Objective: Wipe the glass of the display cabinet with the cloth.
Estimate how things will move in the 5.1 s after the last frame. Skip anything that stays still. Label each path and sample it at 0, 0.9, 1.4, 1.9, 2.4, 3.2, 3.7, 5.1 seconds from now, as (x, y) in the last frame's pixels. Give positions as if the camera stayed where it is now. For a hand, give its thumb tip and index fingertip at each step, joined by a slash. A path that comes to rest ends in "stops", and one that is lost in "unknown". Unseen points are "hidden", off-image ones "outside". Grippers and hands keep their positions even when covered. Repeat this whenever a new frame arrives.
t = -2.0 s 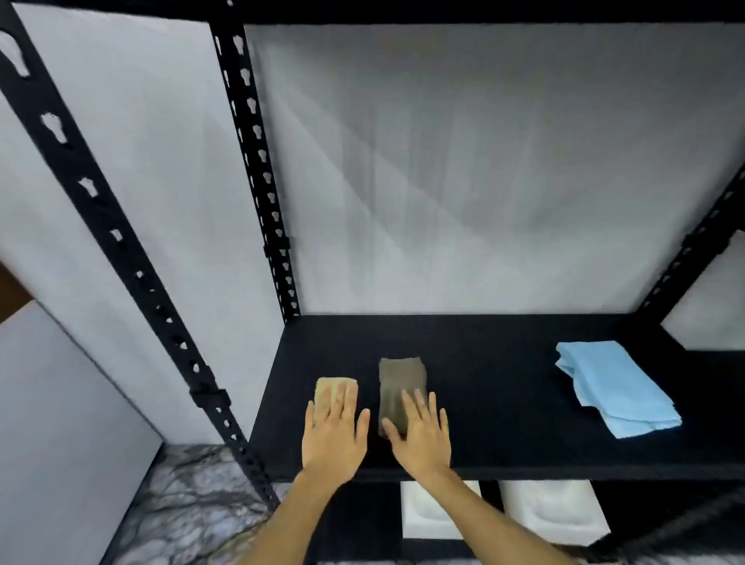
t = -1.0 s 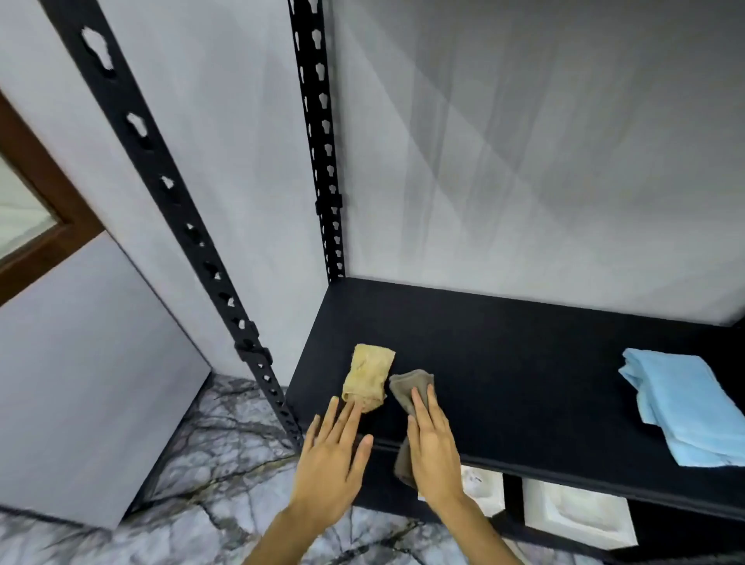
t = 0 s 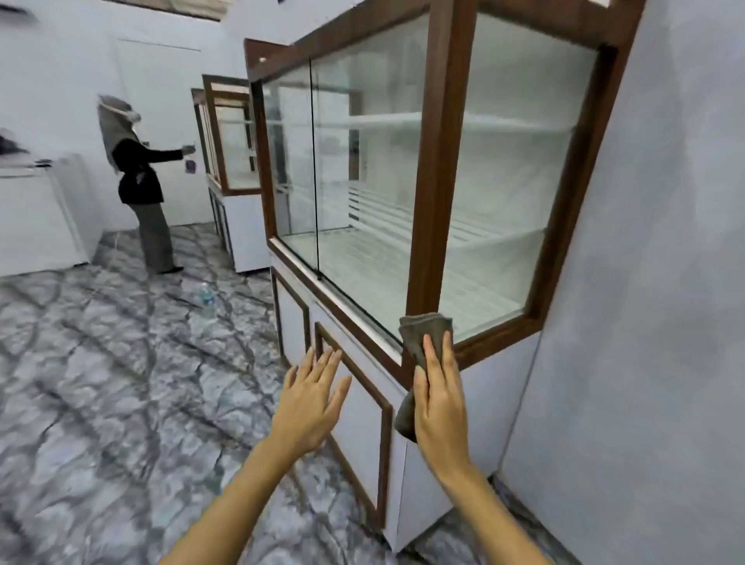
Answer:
dark grey-brown folded cloth: (424, 370) (388, 172) (393, 132) (388, 104) (407, 76) (411, 96) (359, 117) (322, 139)
left hand: (346, 384)/(337, 347) (353, 177)/(357, 159) (365, 120)/(368, 94) (373, 117)/(372, 91) (372, 117)/(371, 91) (338, 105)/(336, 83) (331, 106)/(330, 85) (299, 108)/(305, 92)
right hand: (417, 374)/(425, 337) (383, 177)/(395, 159) (387, 126)/(404, 109) (378, 95)/(396, 67) (394, 64)/(411, 33) (399, 89)/(418, 62) (354, 114)/(360, 88) (319, 144)/(315, 125)

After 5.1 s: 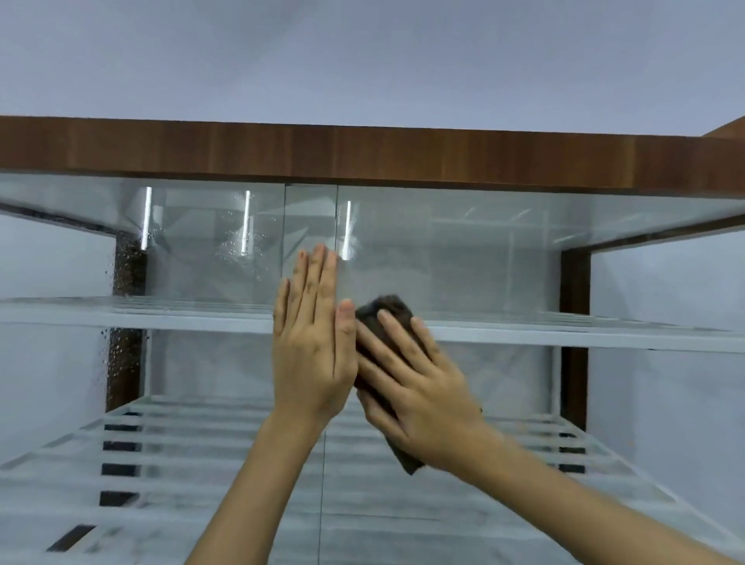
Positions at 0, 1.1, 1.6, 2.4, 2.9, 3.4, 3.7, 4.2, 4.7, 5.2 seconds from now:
dark grey-brown folded cloth: (405, 379) (512, 503) (567, 475) outside outside outside (696, 518) (631, 479) (533, 533) outside
left hand: (340, 301)/(326, 255) (412, 414)/(384, 364) (517, 429)/(481, 375) (620, 482)/(592, 421) (604, 515)/(577, 460) (601, 516)/(576, 463) (593, 539)/(563, 480) (419, 539)/(393, 486) outside/(346, 509) outside/(322, 521)
right hand: (360, 387)/(348, 339) (470, 494)/(482, 445) (523, 468)/(545, 419) outside outside outside (647, 499)/(673, 457) (585, 458)/(617, 420) (484, 513)/(512, 470) outside

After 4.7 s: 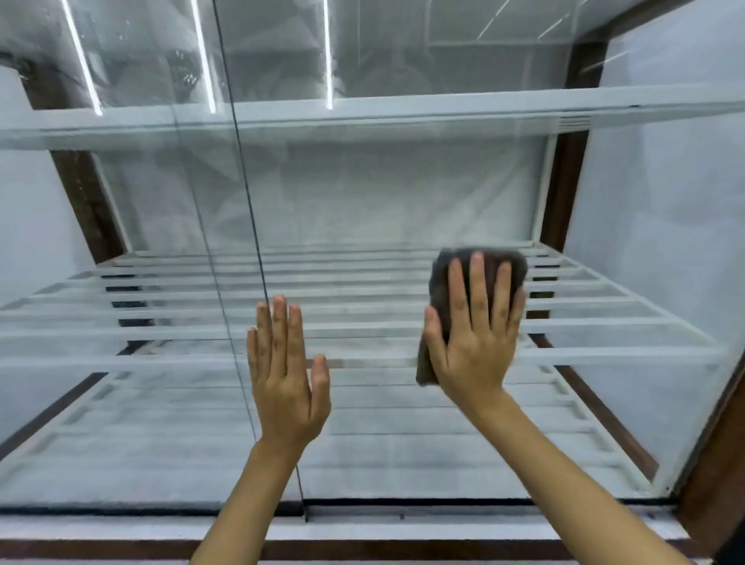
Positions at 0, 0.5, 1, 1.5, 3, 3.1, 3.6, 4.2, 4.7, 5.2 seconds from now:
dark grey-brown folded cloth: (471, 312) (381, 430) (351, 434) (451, 343) (603, 458) (659, 435) (663, 468) (682, 449) (677, 384) (678, 441)
left hand: (312, 349)/(289, 301) (281, 358)/(270, 313) (284, 370)/(268, 321) (360, 388)/(348, 350) (494, 408)/(491, 367) (521, 422)/(523, 380) (563, 412)/(572, 374) (557, 412)/(571, 377) (564, 421)/(574, 381) (471, 422)/(476, 388)
right hand: (430, 302)/(457, 260) (357, 436)/(337, 410) (314, 436)/(300, 407) (416, 334)/(443, 296) (575, 451)/(613, 420) (633, 418)/(686, 392) (643, 458)/(689, 432) (645, 440)/(680, 405) (630, 373)/(668, 340) (641, 427)/(675, 396)

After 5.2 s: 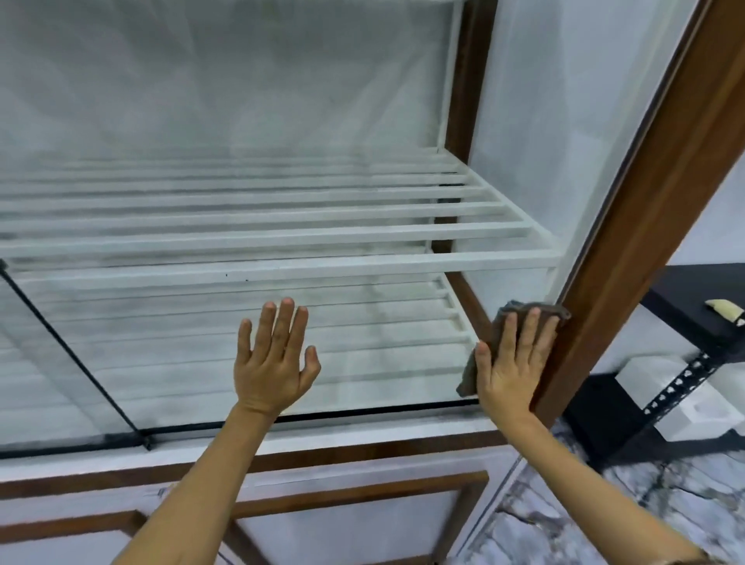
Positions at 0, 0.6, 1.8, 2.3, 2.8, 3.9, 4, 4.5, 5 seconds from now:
dark grey-brown folded cloth: (512, 347) (375, 371) (222, 403) (167, 375) (207, 338) (490, 346) (492, 314) (332, 266) (122, 220)
left hand: (310, 342)/(302, 305) (214, 363)/(179, 329) (78, 371)/(30, 327) (64, 372)/(34, 327) (113, 371)/(60, 328) (291, 332)/(267, 290) (292, 331)/(267, 289) (217, 314)/(176, 264) outside
right hand: (485, 336)/(516, 304) (359, 373)/(336, 358) (233, 409)/(178, 409) (165, 384)/(114, 368) (194, 348)/(156, 320) (508, 330)/(539, 333) (506, 290)/(544, 285) (287, 268)/(295, 212) (132, 223)/(69, 170)

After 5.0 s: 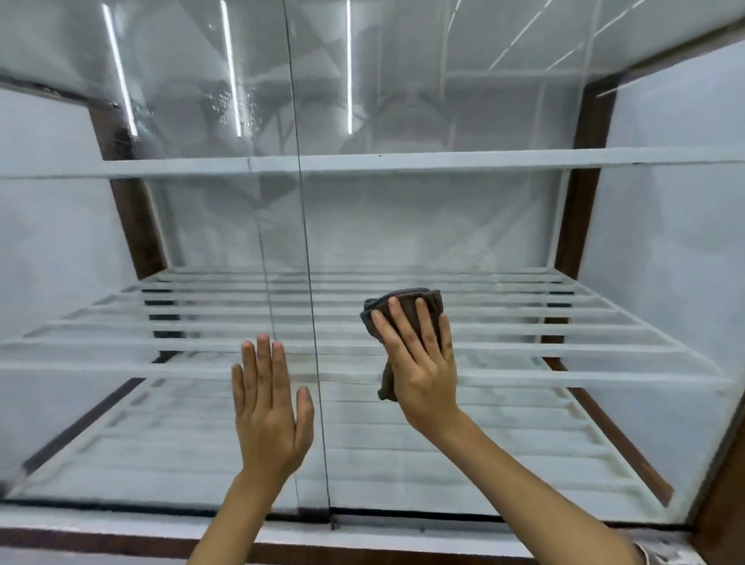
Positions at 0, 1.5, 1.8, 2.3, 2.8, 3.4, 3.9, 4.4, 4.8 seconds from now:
dark grey-brown folded cloth: (404, 338) (194, 152) (156, 97) (233, 93) (210, 142) (13, 100) outside (4, 119) outside
left hand: (300, 383)/(271, 340) (206, 136)/(175, 98) (177, 67)/(120, 12) (264, 76)/(235, 10) (249, 150)/(236, 87) (5, 64)/outside outside (41, 113)/(23, 57) outside
right hand: (404, 339)/(384, 307) (253, 95)/(278, 38) (264, 98)/(278, 40) (298, 98)/(333, 45) (301, 102)/(324, 46) (135, 73)/(126, 10) (132, 71)/(125, 9) (130, 70)/(125, 12) (72, 70)/(67, 10)

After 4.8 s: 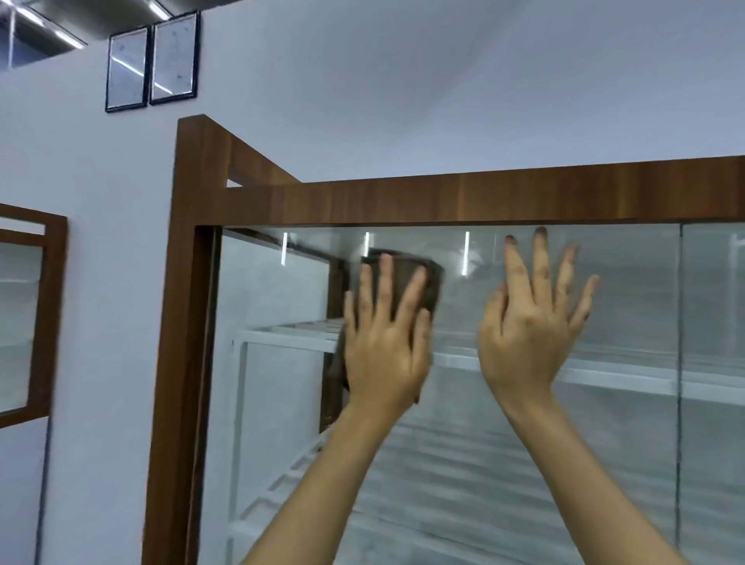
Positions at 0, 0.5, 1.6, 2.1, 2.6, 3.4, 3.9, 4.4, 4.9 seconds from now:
dark grey-brown folded cloth: (388, 323) (324, 330) (228, 333) (270, 289) (230, 356) (287, 437) (344, 408) (369, 420) (498, 522)
left hand: (420, 312)/(413, 270) (355, 339)/(365, 299) (246, 316)/(230, 289) (286, 262)/(263, 238) (245, 344)/(229, 312) (314, 432)/(306, 388) (371, 399)/(358, 356) (396, 408)/(381, 365) (543, 530)/(542, 476)
right hand: (507, 285)/(516, 240) (420, 291)/(438, 247) (423, 288)/(437, 249) (425, 291)/(441, 251) (426, 329)/(438, 284) (423, 362)/(433, 321) (563, 415)/(574, 371) (604, 399)/(619, 351) (672, 410)/(680, 351)

